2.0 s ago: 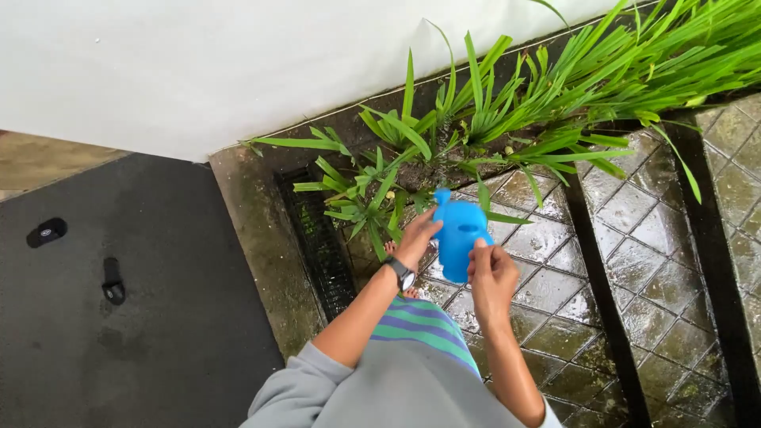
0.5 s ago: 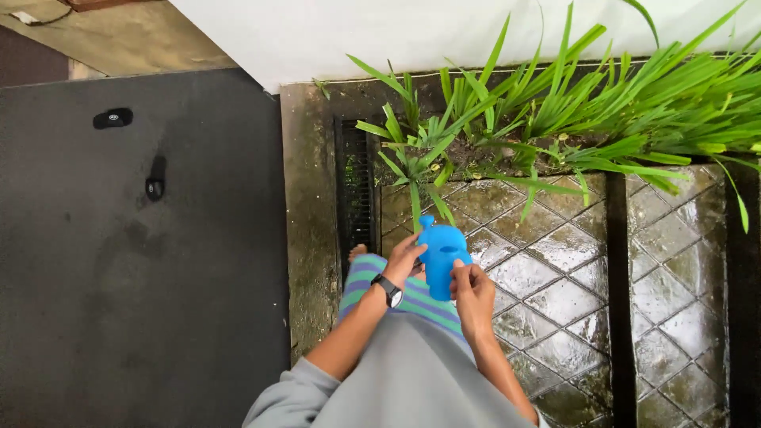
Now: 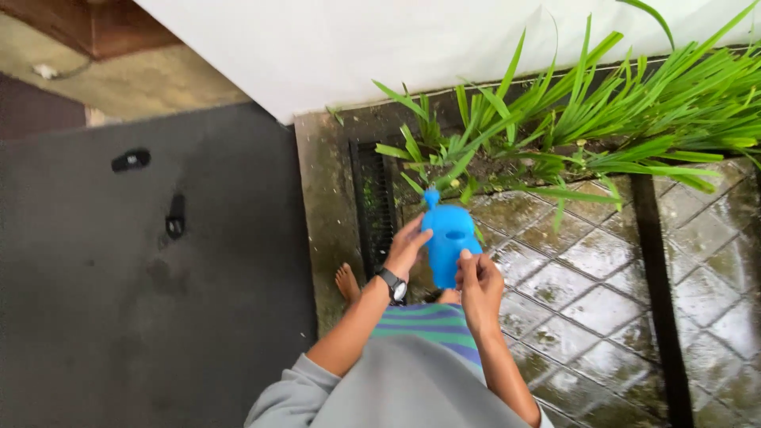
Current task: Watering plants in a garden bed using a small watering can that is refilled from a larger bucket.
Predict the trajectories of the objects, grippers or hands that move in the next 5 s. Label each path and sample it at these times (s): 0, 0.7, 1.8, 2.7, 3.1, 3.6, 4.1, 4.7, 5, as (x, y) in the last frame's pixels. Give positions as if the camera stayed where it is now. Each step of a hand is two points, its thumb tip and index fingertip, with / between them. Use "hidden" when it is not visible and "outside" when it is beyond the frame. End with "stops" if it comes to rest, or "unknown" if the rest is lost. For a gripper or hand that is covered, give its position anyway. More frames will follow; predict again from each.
small blue watering can: (449, 239) (427, 242) (467, 233) (458, 270) (469, 256) (476, 245) (503, 208) (459, 252) (413, 259)
left hand: (432, 230)/(423, 216) (421, 229)/(420, 214) (453, 228)/(451, 207) (459, 263)/(451, 250) (473, 256)/(452, 230) (487, 244)/(453, 221) (514, 210)/(478, 194) (447, 262)/(425, 251) (397, 269)/(386, 261)
right hand: (466, 253)/(458, 269) (439, 252)/(429, 267) (478, 254)/(467, 276) (473, 280)/(460, 292) (480, 275)/(470, 288) (492, 261)/(481, 275) (532, 215)/(519, 226) (464, 269)/(456, 282) (416, 282)/(404, 293)

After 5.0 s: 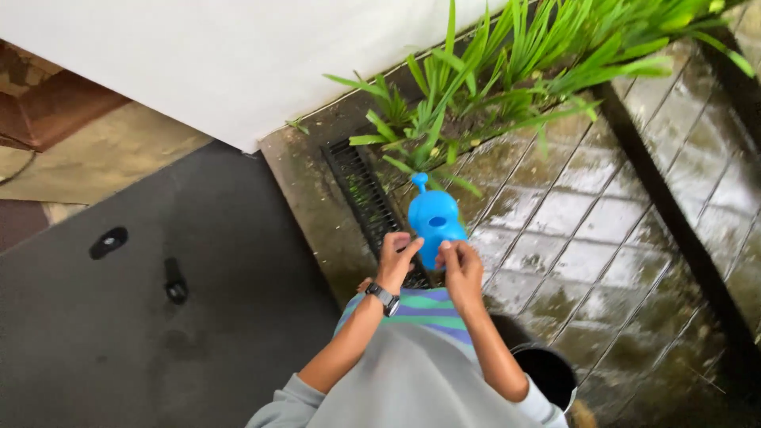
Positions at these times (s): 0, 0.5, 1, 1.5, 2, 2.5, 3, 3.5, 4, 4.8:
small blue watering can: (435, 222) (384, 285) (414, 338) (411, 361) (404, 345) (440, 343) (427, 317) (427, 303) (429, 288) (435, 267)
black bucket: (537, 373) (537, 373) (537, 373) (537, 373) (537, 373) (537, 373) (537, 373) (531, 367) (523, 330) (493, 269)
left hand: (423, 237)/(408, 236) (358, 272)/(349, 271) (392, 333)/(385, 308) (391, 340)/(388, 304) (390, 333)/(385, 301) (417, 362)/(415, 366) (416, 338)/(414, 343) (417, 322)/(416, 326) (418, 301)/(416, 303) (426, 273)/(424, 278)
right hand: (447, 240)/(439, 256) (419, 299)/(414, 316) (450, 350)/(451, 363) (432, 397)/(460, 361) (398, 348)/(427, 320) (446, 339)/(463, 335) (506, 400)/(498, 409) (503, 382)/(502, 392) (531, 374)/(531, 377) (521, 294)/(518, 301)

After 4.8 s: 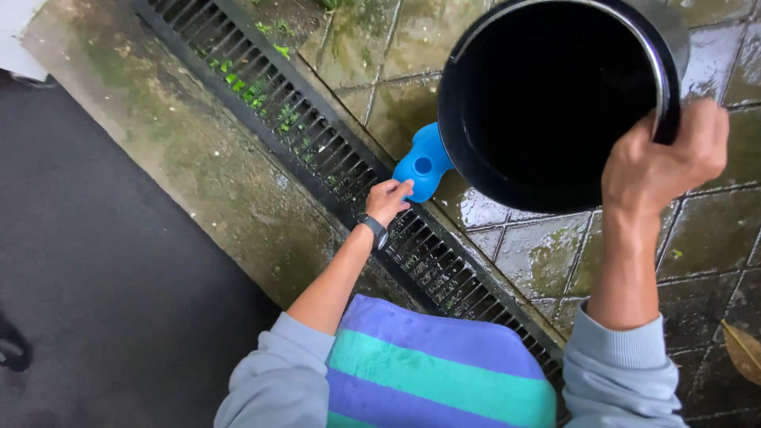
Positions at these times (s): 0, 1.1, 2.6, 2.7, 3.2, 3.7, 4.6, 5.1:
small blue watering can: (424, 163) (420, 177) (413, 180) stops
black bucket: (559, 101) (505, 104) (476, 98) (476, 97) (471, 101) (469, 103) (462, 110) (462, 112)
left hand: (411, 182)/(411, 196) (412, 189)/(402, 205) (397, 137)/(393, 132) (397, 138)/(392, 132) (394, 139)/(390, 133) (393, 136)/(388, 133) (393, 135)/(390, 128) (394, 134)/(391, 127)
right hand: (668, 120)/(671, 138) (567, 144)/(572, 149) (535, 138)/(535, 149) (531, 142)/(534, 150) (527, 146)/(526, 153) (526, 149)/(518, 156) (517, 148)/(525, 161) (517, 150)/(524, 165)

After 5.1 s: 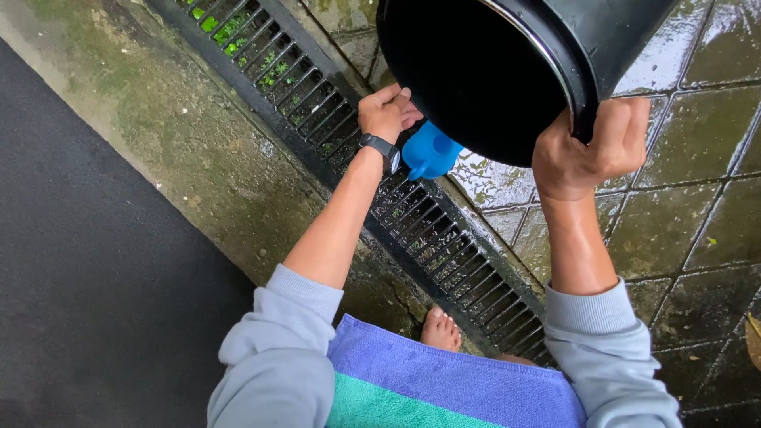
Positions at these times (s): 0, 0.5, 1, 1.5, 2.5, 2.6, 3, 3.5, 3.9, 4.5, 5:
small blue watering can: (433, 150) (433, 150) (433, 150) (433, 150) (433, 150) (433, 150) (433, 150) (433, 150) (426, 154) (420, 159) (420, 159)
black bucket: (507, 62) (503, 61) (506, 61) (522, 70) (549, 81) (547, 84) (544, 84) (546, 82) (533, 83) (524, 88) (514, 91)
left hand: (406, 93)/(402, 85) (404, 91)/(400, 82) (405, 90)/(402, 78) (417, 103)/(415, 92) (434, 109)/(430, 97) (431, 113)/(428, 99) (435, 111)/(428, 100) (432, 104)/(427, 93) (414, 125)/(402, 113) (399, 125)/(394, 110) (394, 137)/(385, 120)
right hand: (580, 115)/(592, 135) (579, 115)/(592, 137) (589, 114)/(599, 145) (613, 124)/(622, 152) (650, 137)/(652, 168) (648, 141)/(652, 176) (646, 142)/(650, 175) (652, 135)/(651, 174) (642, 117)/(624, 148) (628, 128)/(621, 162) (619, 143)/(621, 173)

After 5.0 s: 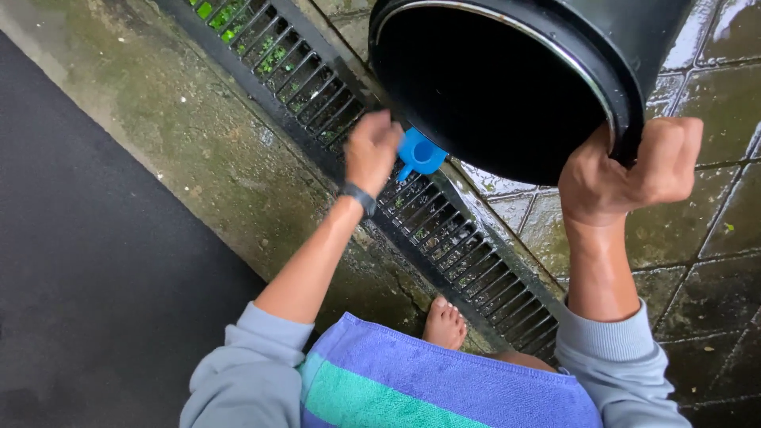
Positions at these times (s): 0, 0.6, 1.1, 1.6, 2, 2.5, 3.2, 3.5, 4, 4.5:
small blue watering can: (422, 150) (441, 139) stops
black bucket: (520, 75) (542, 58) (541, 59) (522, 58) (532, 52) (540, 53) (534, 60) (529, 65) (531, 68) (546, 60)
left hand: (397, 127)/(387, 109) (427, 155)/(426, 147) (426, 82)/(423, 88) (415, 90)/(412, 91) (424, 87)/(421, 89) (431, 88)/(425, 86) (427, 99)/(420, 99) (422, 103)/(414, 103) (423, 105)/(413, 106) (434, 93)/(425, 92)
right hand: (631, 127)/(634, 158) (664, 104)/(664, 134) (655, 109)/(660, 141) (619, 119)/(632, 150) (632, 100)/(644, 141) (635, 116)/(656, 142) (624, 122)/(640, 159) (619, 136)/(631, 162) (618, 142)/(632, 168) (640, 131)/(657, 161)

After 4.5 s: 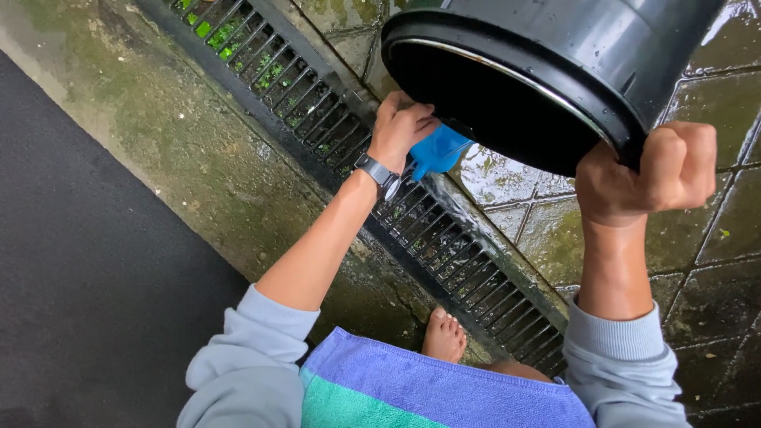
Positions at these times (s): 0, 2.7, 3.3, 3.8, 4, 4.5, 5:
small blue watering can: (439, 147) (439, 131) (629, 141) hidden hidden hidden hidden
black bucket: (537, 71) (716, 95) outside outside outside outside hidden
left hand: (428, 105)/(420, 104) (417, 170)/(417, 174) (575, 359)/(539, 349) unknown
right hand: (632, 139)/(650, 169) outside outside/(746, 214) unknown

